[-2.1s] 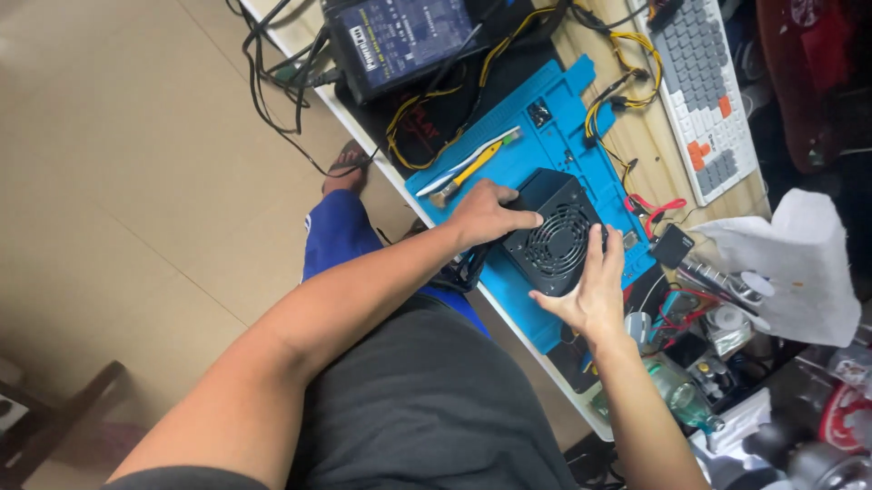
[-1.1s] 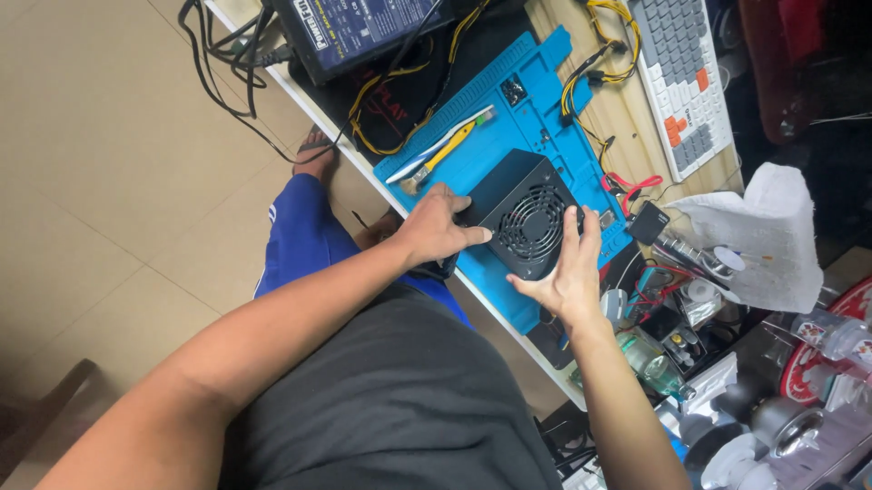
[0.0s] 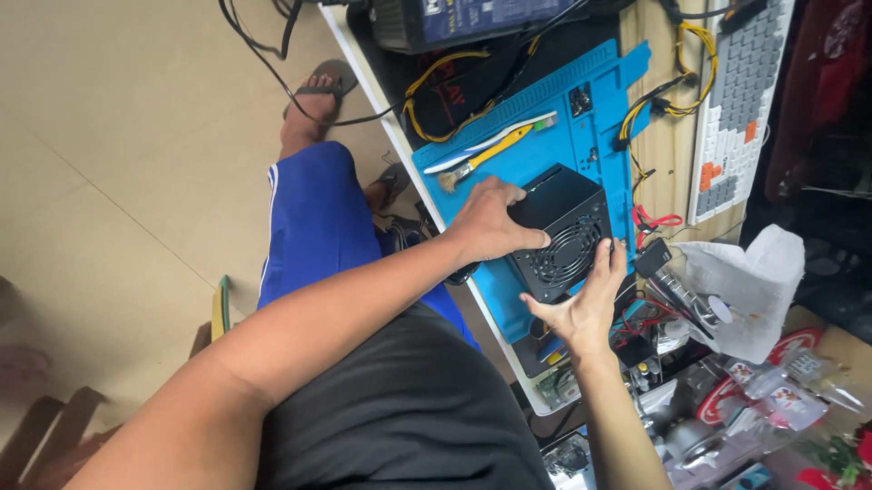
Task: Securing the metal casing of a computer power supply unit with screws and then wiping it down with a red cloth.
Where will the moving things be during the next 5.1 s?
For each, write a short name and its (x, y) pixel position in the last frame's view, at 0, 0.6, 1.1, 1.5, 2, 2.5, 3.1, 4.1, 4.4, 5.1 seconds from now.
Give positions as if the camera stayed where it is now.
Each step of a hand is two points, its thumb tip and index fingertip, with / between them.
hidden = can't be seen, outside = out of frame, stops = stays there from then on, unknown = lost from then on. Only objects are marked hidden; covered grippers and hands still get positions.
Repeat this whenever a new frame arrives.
left hand: (546, 239)/(522, 195) (541, 240)/(516, 194) (531, 246)/(513, 198) (533, 241)/(516, 200) (532, 233)/(509, 196) (554, 223)/(530, 185) (514, 253)/(487, 217) (535, 245)/(513, 200) (581, 213)/(588, 163) (578, 221)/(599, 190)
right hand: (522, 295)/(609, 235) (520, 295)/(607, 233) (521, 298)/(608, 238) (519, 296)/(606, 236) (521, 297)/(604, 234) (518, 301)/(603, 235) (498, 274)/(590, 193) (570, 258)/(652, 226) (550, 277)/(585, 261) (511, 281)/(590, 276)

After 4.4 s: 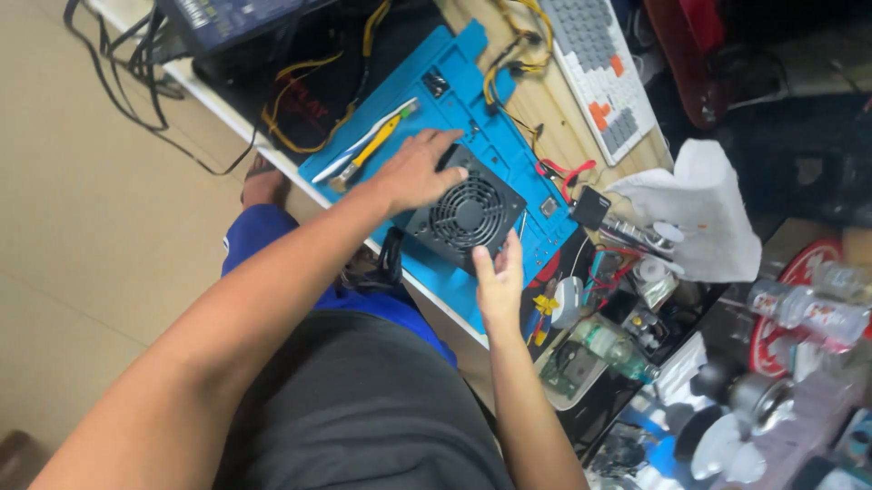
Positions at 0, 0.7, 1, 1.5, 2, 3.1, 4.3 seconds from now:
yellow and black screwdriver: (522, 234) (522, 234) (522, 234) (522, 234) (522, 234) (492, 268) (429, 331)
left hand: (465, 174)/(461, 132) (462, 181)/(474, 149) (460, 185)/(485, 158) (478, 222)/(508, 185) (479, 243)/(512, 188) (484, 233)/(513, 191) (451, 136)/(437, 131)
right hand: (476, 248)/(509, 225) (439, 262)/(512, 234) (440, 264)/(519, 238) (448, 268)/(504, 244) (454, 274)/(492, 250) (504, 290)/(531, 283) (459, 360)/(476, 353)

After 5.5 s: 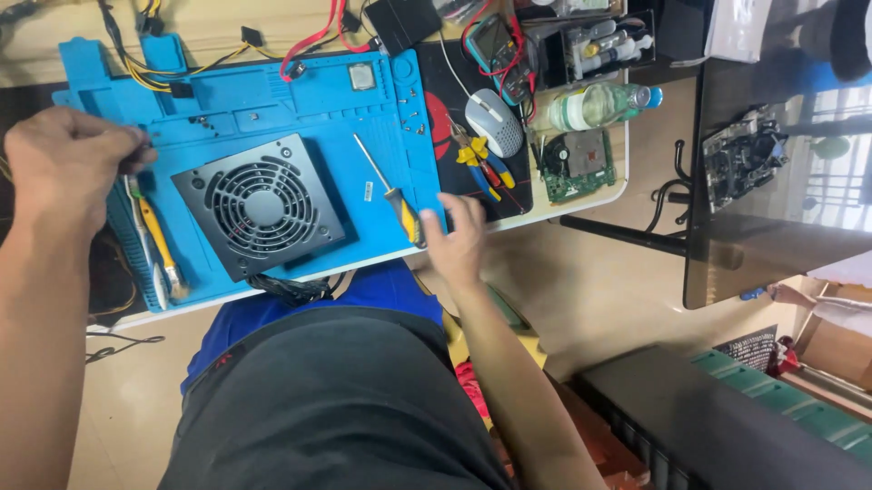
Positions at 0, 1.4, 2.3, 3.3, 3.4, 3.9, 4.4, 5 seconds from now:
red-handled screwdriver: hidden (437, 286) (343, 288) (365, 242) (366, 238) (408, 200) (407, 199) (332, 146)
small casing screw: (146, 140) (239, 271) (255, 269) (277, 255) (282, 254) (332, 192) (328, 196) (262, 154)
left hand: (136, 127)/(126, 136) (236, 281)/(233, 269) (246, 265)/(254, 257) (274, 257)/(273, 245) (275, 254)/(275, 240) (314, 275)/(284, 161) (311, 258)/(292, 165) (311, 257)/(294, 171)
right hand: (428, 211)/(438, 195) (442, 255)/(432, 260) (351, 298)/(345, 285) (388, 238)/(387, 226) (387, 232)/(387, 221) (435, 200)/(431, 190) (433, 197)/(433, 187) (339, 147)/(340, 131)

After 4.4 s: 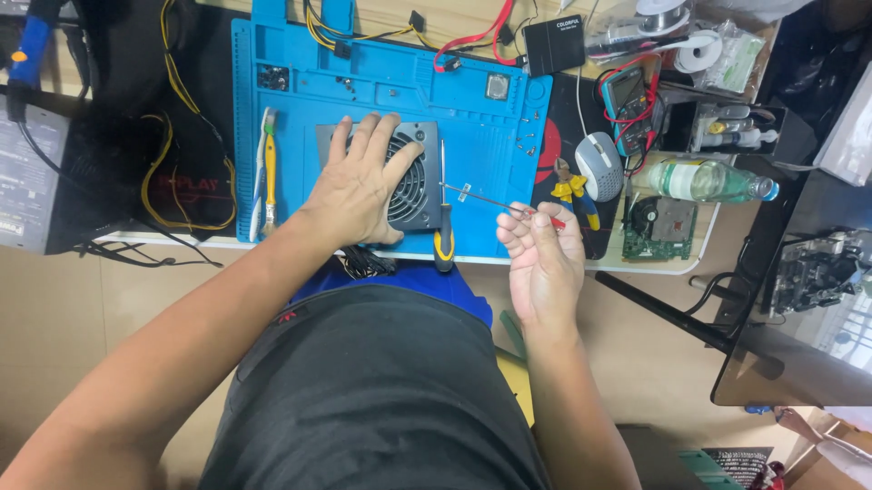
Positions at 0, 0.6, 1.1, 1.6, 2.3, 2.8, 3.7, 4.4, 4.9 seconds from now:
red-handled screwdriver: (515, 210) (489, 141) (469, 134) (440, 130) (436, 124) (440, 121) (442, 123) (445, 118) (438, 122)
small casing screw: (443, 184) (422, 128) (409, 127) (406, 131) hidden hidden hidden hidden hidden
right hand: (543, 215)/(543, 206) (493, 144)/(504, 130) (474, 137)/(481, 121) (435, 139)/(430, 132) (443, 118)/(452, 112) (447, 114)/(462, 107) (440, 113)/(493, 113) (429, 127)/(463, 104) (447, 122)/(477, 114)

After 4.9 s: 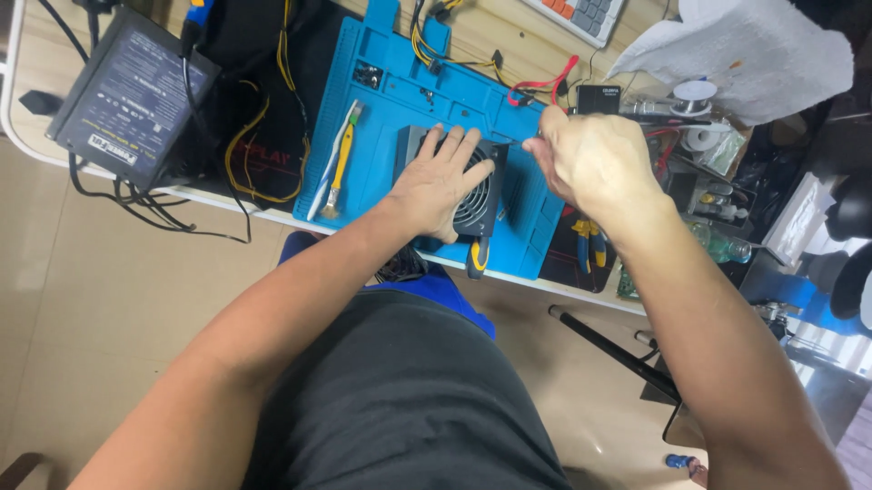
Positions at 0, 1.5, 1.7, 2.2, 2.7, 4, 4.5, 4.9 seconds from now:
red-handled screwdriver: (529, 144) (555, 322) (560, 327) (568, 322) (565, 313) (567, 257) (558, 265) (525, 270)
small casing screw: hidden hidden hidden hidden (444, 83) (459, 252) (482, 259) (465, 257)
left hand: (448, 234)/(489, 167) (417, 108)/(414, 103) (409, 105)/(404, 103) (417, 100)/(410, 100) (430, 72)/(433, 73) (459, 250)/(454, 245) (481, 259)/(479, 260) (460, 256)/(460, 256)
right hand: (539, 146)/(563, 145) (555, 325)/(551, 316) (560, 328)/(557, 321) (566, 322)/(565, 316) (561, 316)/(559, 303) (585, 259)/(592, 244) (589, 266)/(582, 246) (554, 271)/(555, 258)

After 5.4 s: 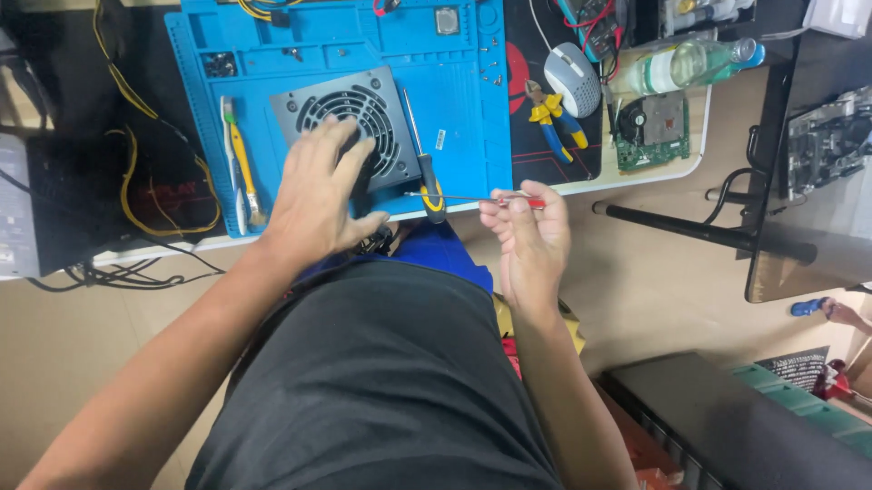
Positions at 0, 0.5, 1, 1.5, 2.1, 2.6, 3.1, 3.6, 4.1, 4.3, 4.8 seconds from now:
red-handled screwdriver: (490, 200) (496, 197) (465, 195) (451, 189) (414, 184) (418, 182) (419, 181) (423, 179) (423, 184) (418, 188) (432, 183)
small casing screw: (409, 193) (420, 186) (404, 182) (399, 180) (392, 186) (383, 187) (384, 186) (385, 186) (386, 185) (385, 187) hidden
left hand: (380, 210)/(371, 142) (396, 199)/(383, 91) (395, 197)/(383, 91) (398, 197)/(383, 90) (397, 196)/(384, 91) (403, 196)/(388, 89) (401, 194)/(387, 88) (403, 195)/(386, 87) (400, 195)/(386, 89) stops
right hand: (520, 200)/(527, 184) (510, 201)/(524, 184) (471, 201)/(479, 184) (456, 196)/(459, 179) (425, 177)/(439, 193) (426, 182)/(439, 183) (427, 181)/(437, 180) (428, 189)/(440, 176) (414, 202)/(441, 181) (412, 187)/(454, 187) (437, 191)/(444, 175)

